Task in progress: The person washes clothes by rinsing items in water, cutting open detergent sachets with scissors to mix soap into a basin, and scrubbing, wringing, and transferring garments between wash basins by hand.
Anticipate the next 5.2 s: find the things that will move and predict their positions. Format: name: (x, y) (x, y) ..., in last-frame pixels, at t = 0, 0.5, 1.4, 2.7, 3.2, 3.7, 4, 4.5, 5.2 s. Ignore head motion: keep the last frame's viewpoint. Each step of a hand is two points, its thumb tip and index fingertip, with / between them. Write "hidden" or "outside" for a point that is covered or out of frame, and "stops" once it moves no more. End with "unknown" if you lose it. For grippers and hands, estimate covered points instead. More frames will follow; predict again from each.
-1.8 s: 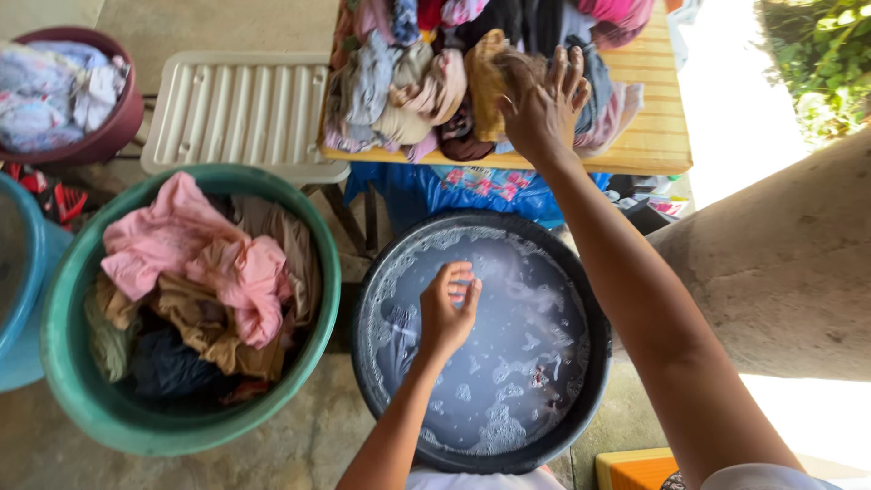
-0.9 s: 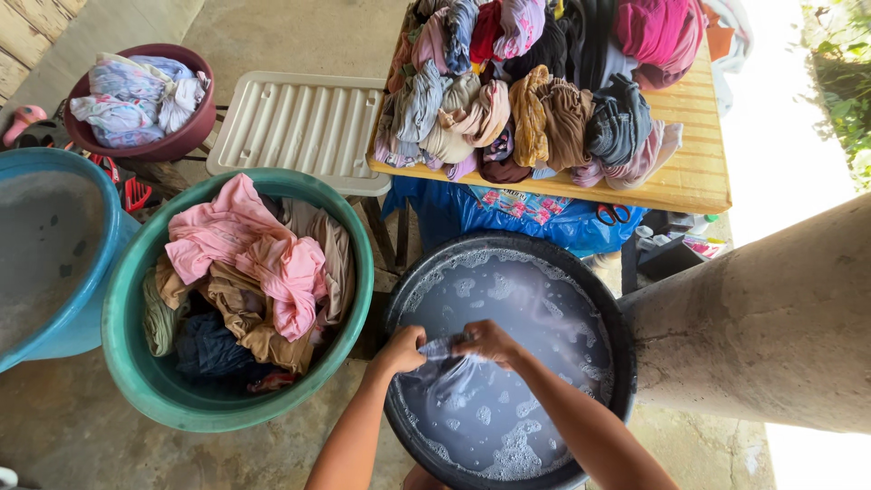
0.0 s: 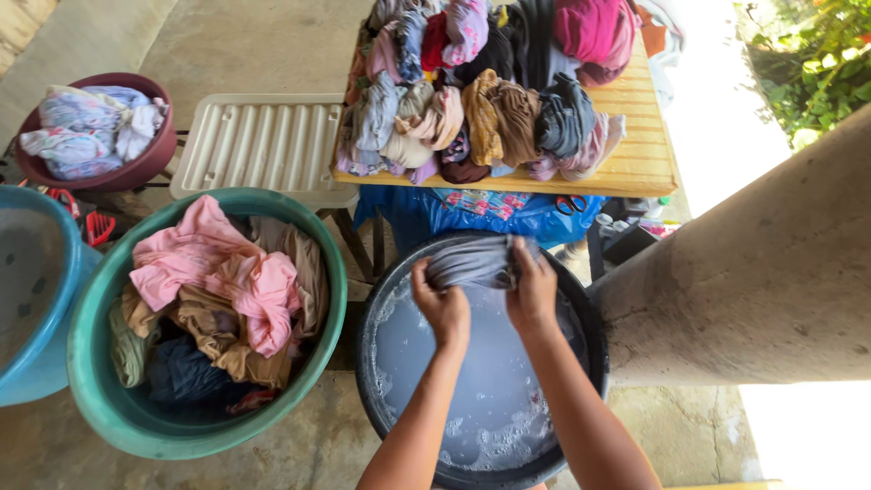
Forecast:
blue-gray garment: (474, 263) (507, 265) (501, 269) (524, 254) (650, 116) (624, 136) stops
whitish garment with patterned waistband: (531, 383) (531, 383) (531, 383) (531, 383) (531, 383) (531, 383) (531, 383) (523, 369) (506, 336)
left hand: (450, 274)/(441, 260) (470, 300)/(454, 282) (507, 296)/(518, 297) (529, 302)/(551, 278) (530, 279)/(543, 250) (496, 317)/(503, 305) (509, 389)/(504, 366) (496, 364)/(501, 354) (428, 307)/(435, 311)
right hand: (516, 241)/(511, 240) (513, 249)/(506, 235) (473, 241)/(452, 246) (527, 275)/(501, 277) (666, 124)/(687, 127) (603, 181)/(632, 168) (540, 299)/(537, 293) (539, 355)/(529, 351) (557, 326)/(554, 294)

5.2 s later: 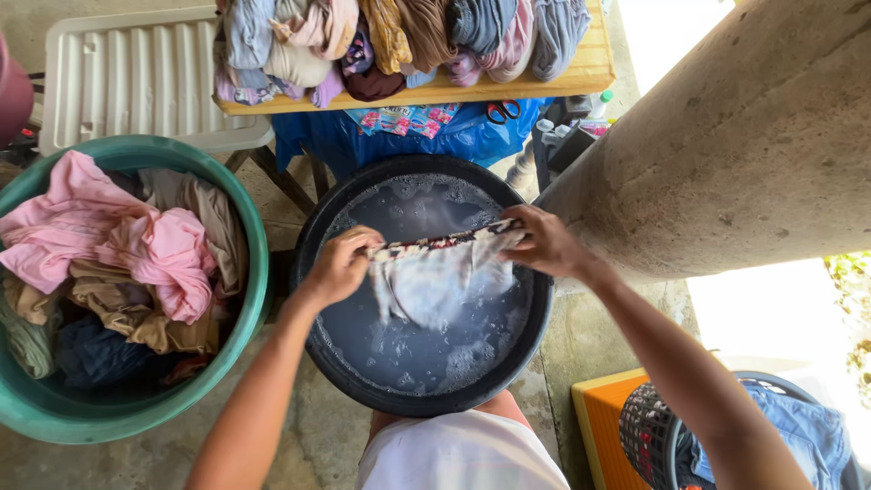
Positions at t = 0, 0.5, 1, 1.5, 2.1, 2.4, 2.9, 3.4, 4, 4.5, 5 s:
whitish garment with patterned waistband: (442, 272) (413, 218) (460, 204) (429, 239) (415, 240) (422, 255) (417, 275) (391, 198) (519, 117) (551, 13) (543, 11)
left hand: (364, 249)/(373, 253) (438, 234)/(388, 190) (452, 204)/(433, 187) (427, 263)/(430, 234) (423, 219)/(418, 226) (455, 293)/(465, 285) (445, 309)/(445, 309) (411, 189)/(403, 190) (478, 221)/(464, 188) (435, 239)/(426, 211) (420, 258)/(409, 228)
right hand: (502, 251)/(497, 218) (417, 212)/(413, 176) (492, 199)/(447, 193) (429, 234)/(426, 219) (416, 182)/(411, 193) (380, 250)/(388, 255) (389, 271)/(400, 273) (451, 231)/(421, 248) (557, 110)/(534, 98) (545, 9)/(553, 12) (443, 214)/(440, 197)

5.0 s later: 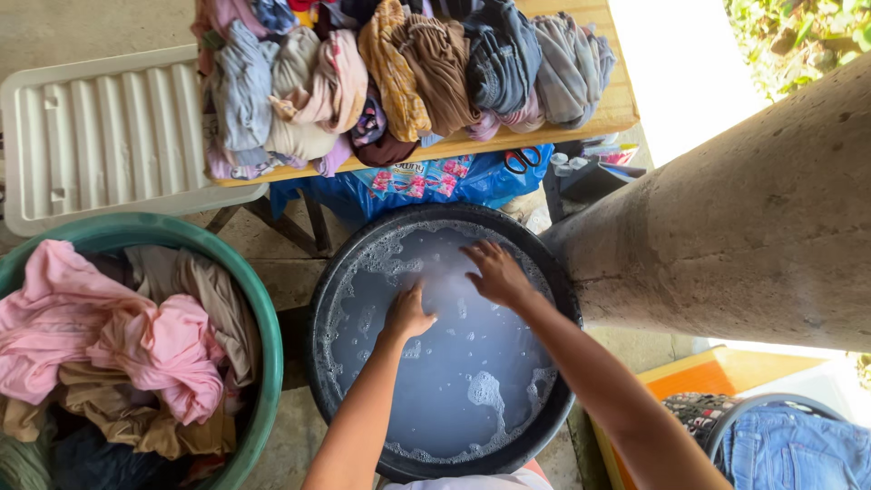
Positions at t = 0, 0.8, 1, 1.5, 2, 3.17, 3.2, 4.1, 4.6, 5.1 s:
small pale lilac garment: (444, 282) (446, 300) (450, 297) (490, 271) (495, 287) (452, 299) (451, 295) (591, 7) (568, 40) (568, 40)
left hand: (436, 312)/(421, 279) (401, 324)/(390, 317) (422, 323)/(400, 281) (470, 267)/(465, 273) (482, 326)/(440, 294) (469, 299)/(460, 309) (470, 299)/(460, 309) (472, 309)/(457, 290) (437, 298)/(429, 305) (448, 348)/(401, 314)
right hand: (461, 272)/(457, 252) (499, 321)/(505, 321) (501, 292)/(501, 299) (534, 249)/(526, 244) (508, 242)/(496, 243) (450, 237)/(456, 269) (449, 234)/(453, 264) (564, 24)/(597, 10) (516, 156)/(520, 167) (465, 328)/(438, 290)

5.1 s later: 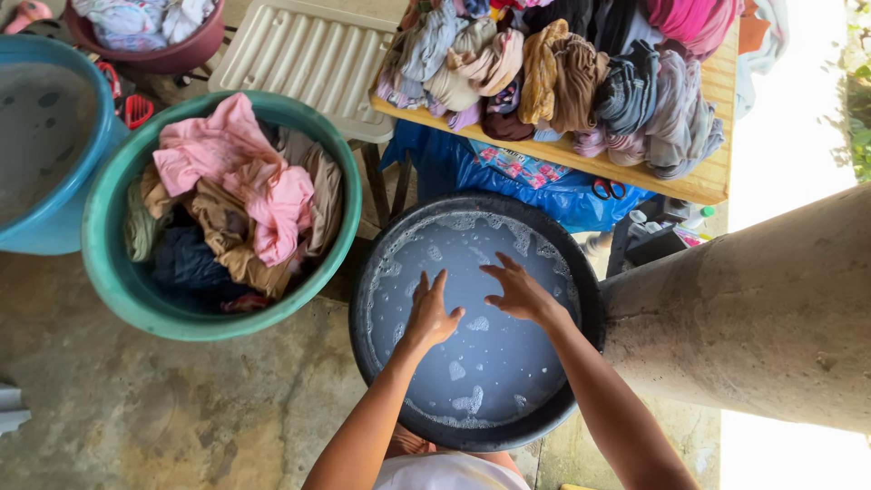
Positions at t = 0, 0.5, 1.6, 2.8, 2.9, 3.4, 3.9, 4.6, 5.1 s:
blue and pink detergent sachet: (506, 162) (506, 162) (482, 219) (482, 248) (481, 250) (498, 259) (498, 264) (497, 258) (459, 228)
scissors with red and black handles: (608, 188) (608, 188) (608, 188) (597, 206) (599, 215) (545, 279) (542, 280) (560, 287) (566, 265)
left hand: (463, 313)/(441, 267) (430, 306)/(415, 277) (494, 233)/(489, 205) (499, 243)/(496, 251) (499, 244)/(497, 249) (516, 256)/(516, 256) (516, 262)/(517, 262) (513, 257)/(514, 255) (474, 226)/(471, 227)
right hand: (486, 304)/(480, 264) (469, 292)/(471, 270) (511, 208)/(508, 200) (596, 214)/(607, 215) (597, 225)/(603, 228) (519, 291)/(530, 289) (517, 295)/(535, 296) (525, 309)/(541, 280) (543, 282)/(565, 272)

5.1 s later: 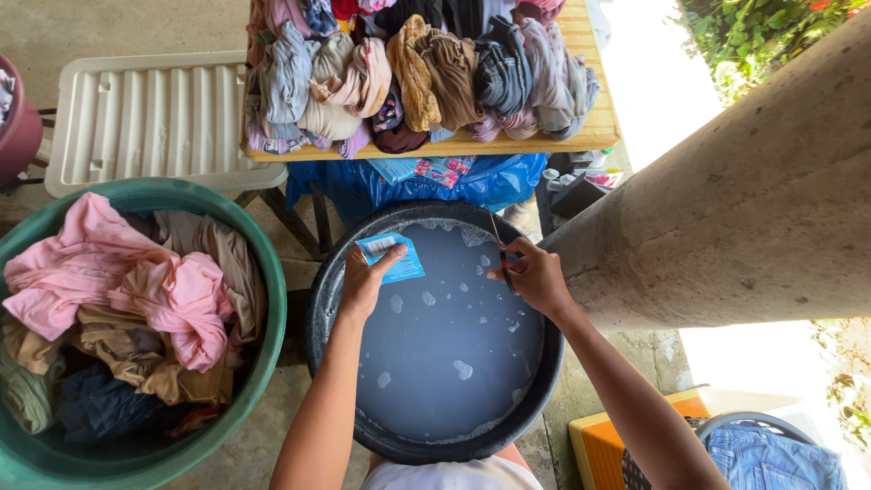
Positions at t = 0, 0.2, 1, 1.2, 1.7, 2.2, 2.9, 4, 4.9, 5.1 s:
blue and pink detergent sachet: (391, 257) (383, 271) (402, 280) (359, 265) (328, 282) (344, 291) (438, 295) (510, 274) (538, 234) (533, 267)
scissors with red and black handles: (504, 259) (483, 263) (479, 258) (484, 244) (493, 201) (482, 167) stops
left hand: (404, 249)/(401, 250) (392, 267)/(396, 264) (404, 273)/(404, 278) (360, 258)/(360, 266) (329, 270)/(327, 272) (347, 279)/(348, 279) (431, 297)/(435, 291) (333, 275)/(327, 257) (354, 277)/(357, 263) (352, 281)/(353, 266)
right hand: (490, 273)/(505, 254) (471, 286)/(483, 261) (471, 265)/(486, 266) (485, 264)/(484, 246) (516, 190)/(502, 202) (491, 173)/(489, 173) (438, 279)/(424, 287) (524, 281)/(524, 268) (549, 241)/(551, 230) (548, 274)/(546, 264)

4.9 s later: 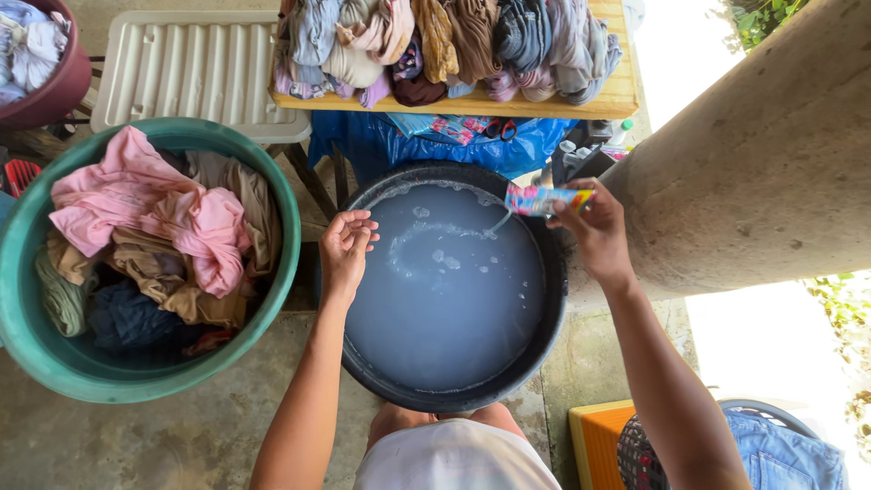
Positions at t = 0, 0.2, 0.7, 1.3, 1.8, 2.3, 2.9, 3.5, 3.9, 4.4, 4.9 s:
blue and pink detergent sachet: (547, 201) (541, 232) (433, 247) (517, 231) (539, 205) (490, 200) (490, 165) (485, 152) stops
left hand: (366, 229)/(370, 216) (364, 233)/(367, 218) (331, 249)/(328, 233) (355, 234)/(355, 218) (364, 223)/(364, 206) (492, 228)/(483, 220) (472, 162)/(472, 141) (432, 182)/(429, 166) (398, 220)/(376, 223) (416, 223)/(405, 242) (435, 234)/(420, 243)
right hand: (557, 203)/(560, 192) (554, 234)/(553, 224) (447, 251)/(445, 239) (529, 229)/(529, 219) (554, 210)/(555, 197) (503, 216)/(499, 207) (509, 167)/(509, 153) (505, 154)/(493, 134) (489, 220)/(497, 211) (484, 237)/(477, 256) (441, 235)/(444, 243)

